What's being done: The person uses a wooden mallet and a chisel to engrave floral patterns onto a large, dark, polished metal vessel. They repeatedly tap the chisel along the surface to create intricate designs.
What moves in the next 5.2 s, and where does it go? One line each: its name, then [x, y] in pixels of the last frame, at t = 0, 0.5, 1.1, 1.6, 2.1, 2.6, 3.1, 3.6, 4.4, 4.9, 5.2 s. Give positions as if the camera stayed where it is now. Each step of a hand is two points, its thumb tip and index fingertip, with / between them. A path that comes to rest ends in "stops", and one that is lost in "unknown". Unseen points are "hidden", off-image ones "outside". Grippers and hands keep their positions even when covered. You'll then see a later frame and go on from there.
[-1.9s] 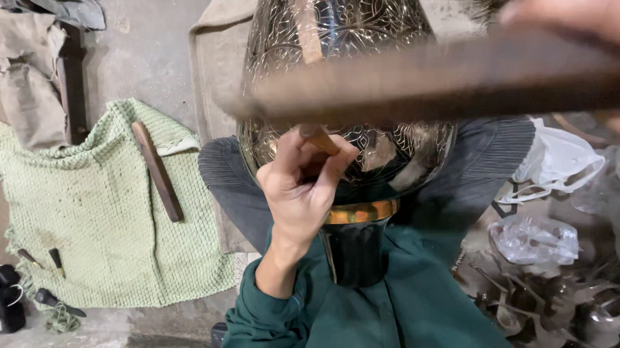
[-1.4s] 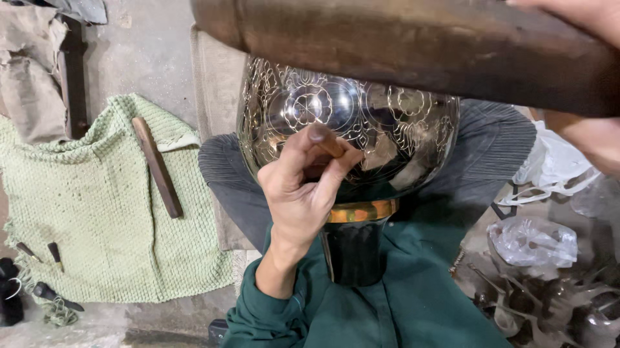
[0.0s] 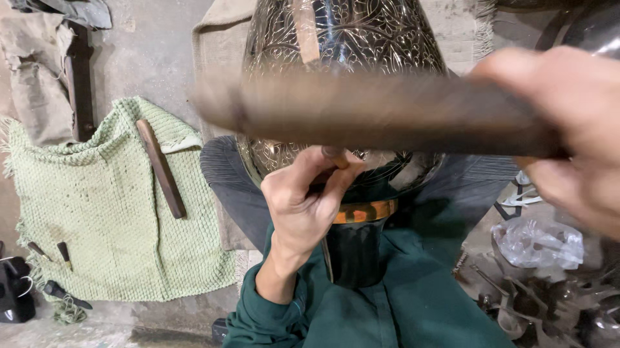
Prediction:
dark wooden mallet stick: [383, 111] [405, 128] [467, 118] [483, 97] [534, 51] [512, 63] [489, 105] [497, 154] [502, 176] [528, 182] [498, 153]
orange-handled chisel: [337, 158] [340, 162] [385, 102] [387, 94] [390, 93] [399, 99] [415, 109] [441, 132] [443, 131] [448, 144] [444, 137]
left hand: [353, 163]/[344, 158] [353, 166]/[342, 153] [393, 129]/[389, 78] [399, 121]/[391, 68] [401, 123]/[392, 76] [405, 127]/[401, 83] [411, 137]/[419, 86] [426, 164]/[455, 119] [421, 167]/[455, 133] [422, 172]/[456, 135] [425, 161]/[453, 123]
right hand: [529, 146]/[479, 90] [523, 140]/[481, 90] [505, 181]/[513, 126] [531, 141]/[527, 88] [546, 109]/[543, 60] [551, 117]/[533, 74] [536, 160]/[533, 108] [504, 194]/[525, 163] [473, 202]/[493, 188] [480, 190]/[506, 188] [501, 184]/[536, 154]

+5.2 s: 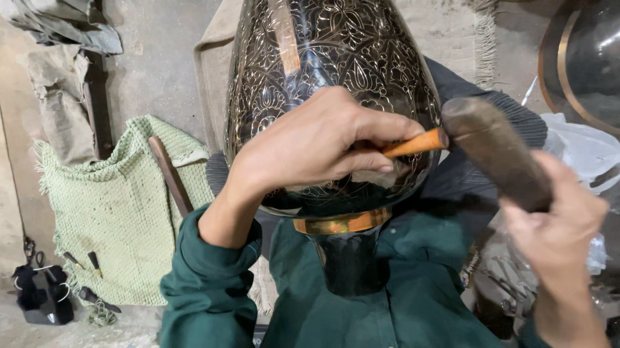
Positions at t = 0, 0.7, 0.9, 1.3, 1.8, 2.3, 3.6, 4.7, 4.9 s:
dark wooden mallet stick: [497, 152] [459, 49] [447, 60] [452, 69] [459, 38] [467, 54] [492, 167] [474, 120] [490, 130]
orange-handled chisel: [417, 145] [320, 118] [317, 123] [331, 98] [348, 98] [358, 105] [409, 154] [384, 139] [382, 135]
left hand: [398, 170]/[425, 130] [342, 137]/[321, 101] [341, 141]/[320, 118] [351, 124]/[330, 84] [364, 126]/[349, 88] [367, 134]/[360, 89] [386, 183]/[416, 148] [372, 165]/[389, 125] [376, 160]/[389, 121]
right hand: [502, 185]/[537, 152] [553, 111]/[527, 56] [546, 93]/[510, 43] [542, 88]/[503, 39] [540, 96]/[500, 39] [526, 92]/[495, 35] [495, 191]/[515, 166] [519, 157]/[547, 114] [518, 162]/[537, 124]

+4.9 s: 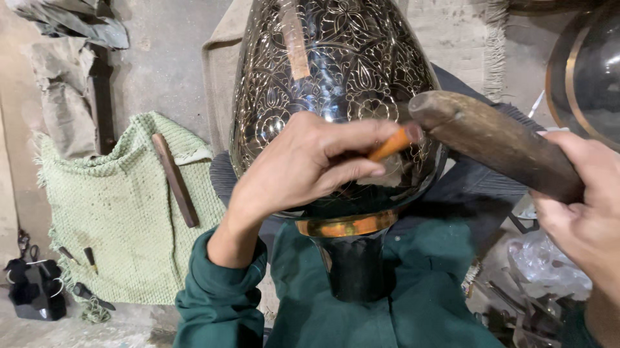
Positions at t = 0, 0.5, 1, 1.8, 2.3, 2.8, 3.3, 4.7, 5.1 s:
dark wooden mallet stick: [497, 142] [511, 96] [583, 110] [544, 229] [487, 219] [473, 197] [471, 176] [565, 136] [552, 74]
orange-handled chisel: [393, 144] [384, 124] [411, 143] [427, 199] [424, 198] [419, 198] [411, 149] [405, 152] [372, 143]
left hand: [386, 168]/[400, 130] [384, 156]/[392, 106] [396, 173]/[413, 130] [396, 211]/[437, 192] [393, 209]/[431, 189] [392, 205]/[421, 190] [397, 181]/[429, 124] [390, 180]/[411, 131] [370, 168]/[377, 124]
right hand: [524, 175]/[545, 138] [522, 153]/[535, 112] [526, 184]/[550, 143] [478, 219]/[494, 216] [479, 222]/[498, 220] [469, 221]/[495, 209] [470, 207]/[492, 187] [519, 181]/[541, 160] [552, 160]/[538, 119]

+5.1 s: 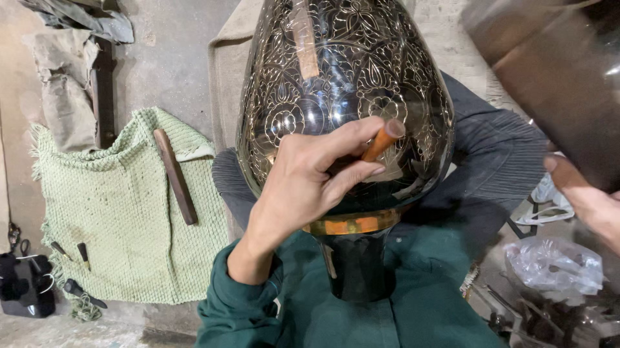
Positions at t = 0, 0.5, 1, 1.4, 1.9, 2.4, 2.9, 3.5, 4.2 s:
dark wooden mallet stick: [552, 82] [497, 131] [481, 145] [488, 158] [481, 166] [529, 124] [470, 106] [479, 58] [419, 30]
orange-handled chisel: [383, 141] [385, 150] [369, 160] [381, 169] [383, 174] [283, 114] [347, 107] [359, 108] [329, 130]
left hand: [379, 166]/[389, 122] [378, 173]/[384, 136] [372, 179]/[375, 145] [380, 186]/[388, 149] [379, 190]/[390, 151] [322, 134]/[309, 109] [366, 133]/[349, 96] [369, 135]/[357, 93] [352, 138]/[335, 131]
right hand: [551, 165]/[538, 125] [555, 159]/[550, 123] [551, 171]/[537, 120] [552, 176]/[554, 141] [547, 203]/[542, 170] [549, 165]/[562, 117] [542, 148]/[516, 88] [538, 103]/[520, 43] [517, 102]/[514, 45]

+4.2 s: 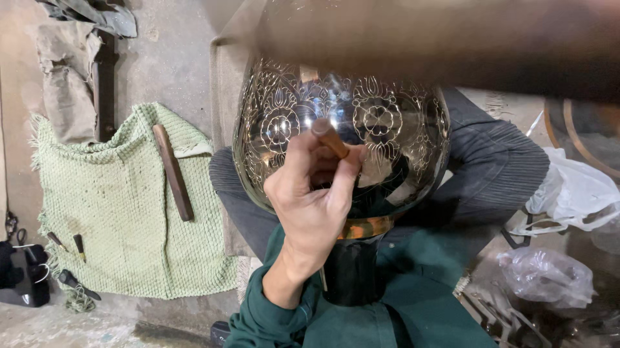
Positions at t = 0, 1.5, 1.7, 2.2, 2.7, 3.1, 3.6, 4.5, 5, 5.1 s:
dark wooden mallet stick: [426, 41] [576, 162] [544, 189] [493, 179] [560, 174] [481, 155] [488, 83] [483, 87] [462, 100] [459, 94]
orange-handled chisel: [331, 139] [429, 146] [430, 157] [424, 144] [427, 150] [366, 98] [372, 106] [362, 119] [321, 161] [323, 162]
left hand: [354, 148]/[337, 141] [407, 177]/[432, 137] [405, 187]/[437, 153] [409, 177]/[437, 139] [400, 179]/[433, 143] [381, 133]/[378, 80] [380, 134]/[375, 81] [369, 143]/[358, 101] [356, 160]/[321, 143] [358, 160]/[320, 143]
right hand: [521, 117]/[520, 61] [531, 202]/[578, 172] [518, 219]/[555, 204] [492, 219]/[521, 186] [519, 205]/[543, 191] [507, 205]/[517, 152] [538, 156]/[520, 93] [562, 127]/[533, 68] [564, 118]/[521, 61] [563, 109]/[522, 53]

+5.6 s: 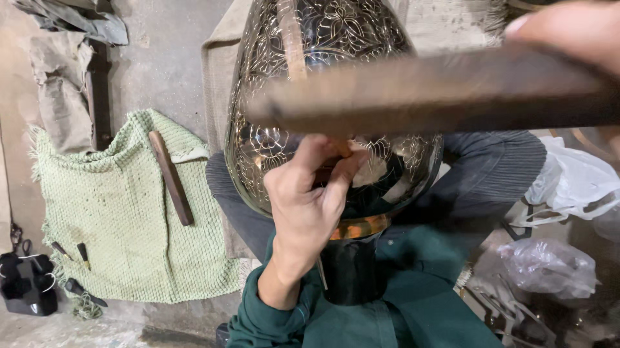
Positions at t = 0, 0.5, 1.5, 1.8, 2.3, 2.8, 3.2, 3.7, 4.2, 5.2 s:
dark wooden mallet stick: [436, 92] [392, 175] [551, 115] [518, 163] [576, 122] [563, 162] [542, 223] [460, 187] [489, 192] [476, 116]
orange-handled chisel: [341, 147] [360, 143] [402, 134] [418, 147] [412, 144] [427, 161] [425, 188] [428, 157] [430, 171] [350, 145]
left hand: [358, 154]/[345, 141] [336, 185]/[313, 170] [396, 165]/[399, 140] [404, 176]/[407, 150] [399, 175]/[405, 147] [403, 191]/[417, 162] [398, 206]/[411, 183] [406, 190]/[446, 149] [406, 194]/[443, 163] [371, 161]/[356, 129]
right hand: [539, 94]/[509, 37] [517, 135]/[468, 86] [519, 185]/[541, 142] [491, 191]/[523, 166] [503, 184]/[536, 165] [485, 207]/[518, 188] [465, 223]/[488, 219] [458, 217]/[480, 193] [477, 213]/[504, 206] [564, 168]/[527, 101]

